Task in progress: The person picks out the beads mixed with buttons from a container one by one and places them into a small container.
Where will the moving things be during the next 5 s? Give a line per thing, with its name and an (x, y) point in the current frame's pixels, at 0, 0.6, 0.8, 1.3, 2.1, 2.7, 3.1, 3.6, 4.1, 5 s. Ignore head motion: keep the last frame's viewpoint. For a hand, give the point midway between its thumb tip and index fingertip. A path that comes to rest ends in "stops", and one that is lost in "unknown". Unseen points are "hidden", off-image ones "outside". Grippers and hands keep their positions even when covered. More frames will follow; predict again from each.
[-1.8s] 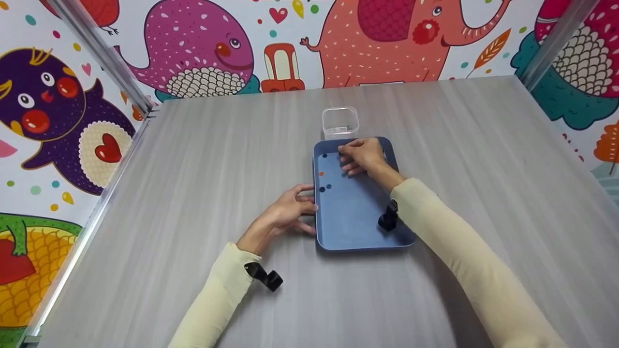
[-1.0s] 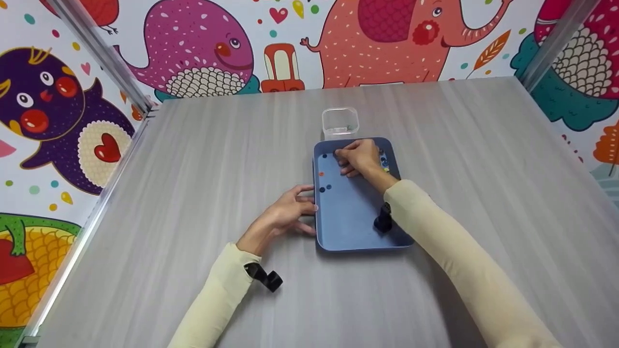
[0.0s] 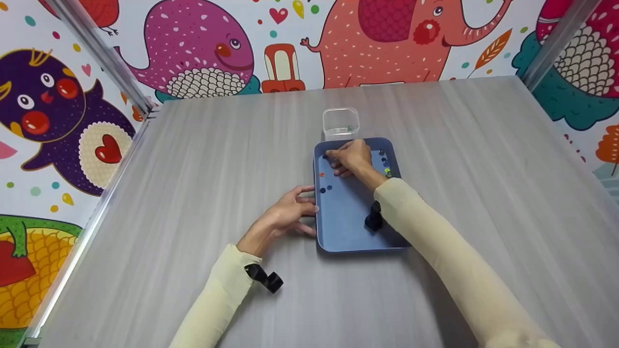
small pale translucent bead: (329, 156) (327, 155) (328, 155) (332, 150) (335, 138) (341, 127) (344, 124) (346, 127) (346, 128) hidden
right hand: (330, 161) (328, 161) (329, 160) (335, 155) (337, 141) (342, 132) (345, 130) (347, 132) (347, 133) (348, 143)

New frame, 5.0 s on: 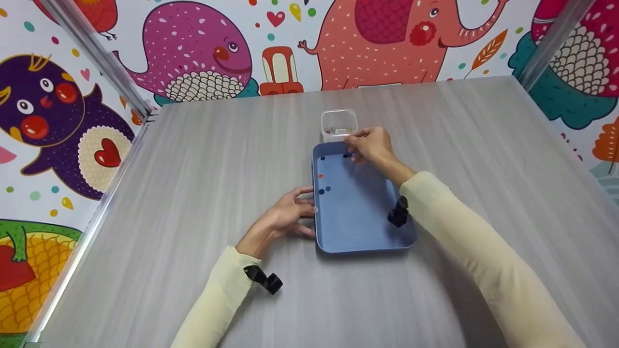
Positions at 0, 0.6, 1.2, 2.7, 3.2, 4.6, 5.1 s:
small blue bead: hidden (349, 155) (349, 155) (348, 155) (349, 152) (351, 129) (344, 128)
right hand: (346, 144) (348, 154) (348, 160) (350, 160) (352, 156) (353, 134) (346, 133)

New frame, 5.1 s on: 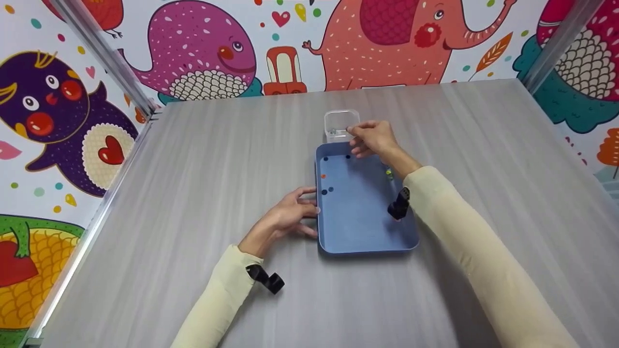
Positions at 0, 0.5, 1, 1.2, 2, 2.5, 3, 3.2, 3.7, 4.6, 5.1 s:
right hand: (349, 134) (348, 134) (349, 135) (348, 134) (349, 134) (356, 136) (377, 134) (383, 137) (396, 145) (402, 168) (401, 176)

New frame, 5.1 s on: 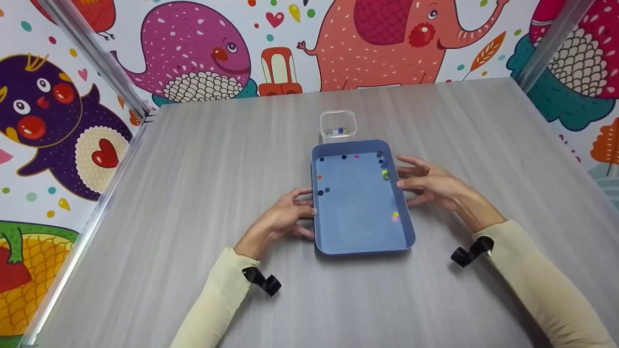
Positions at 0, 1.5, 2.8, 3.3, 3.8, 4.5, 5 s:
left hand: (314, 205) (315, 205) (312, 198) (316, 191) (328, 178) (351, 171) (361, 161)

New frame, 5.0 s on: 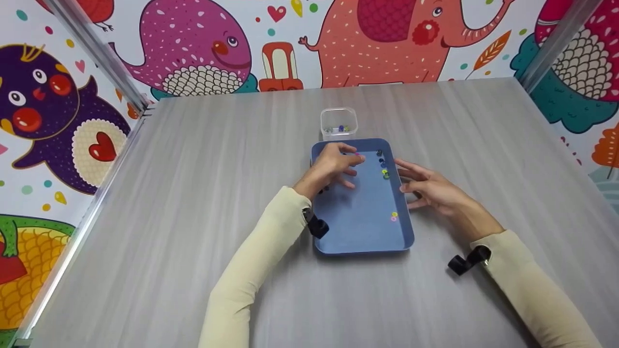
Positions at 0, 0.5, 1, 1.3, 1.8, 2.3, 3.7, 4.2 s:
left hand: (361, 160) (366, 159) (371, 158) (372, 159) (373, 158) (375, 158) stops

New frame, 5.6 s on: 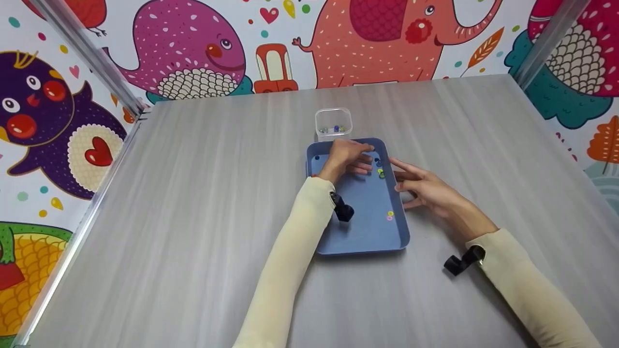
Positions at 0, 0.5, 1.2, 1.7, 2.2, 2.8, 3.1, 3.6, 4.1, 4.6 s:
small dark green bead: (373, 148) (371, 144) (362, 133) (346, 126) (330, 127) (324, 129) (325, 128) (325, 130) hidden hidden
left hand: (370, 155) (369, 150) (361, 139) (343, 133) (329, 132) (324, 133) (323, 133) (323, 133) (330, 132) (340, 138)

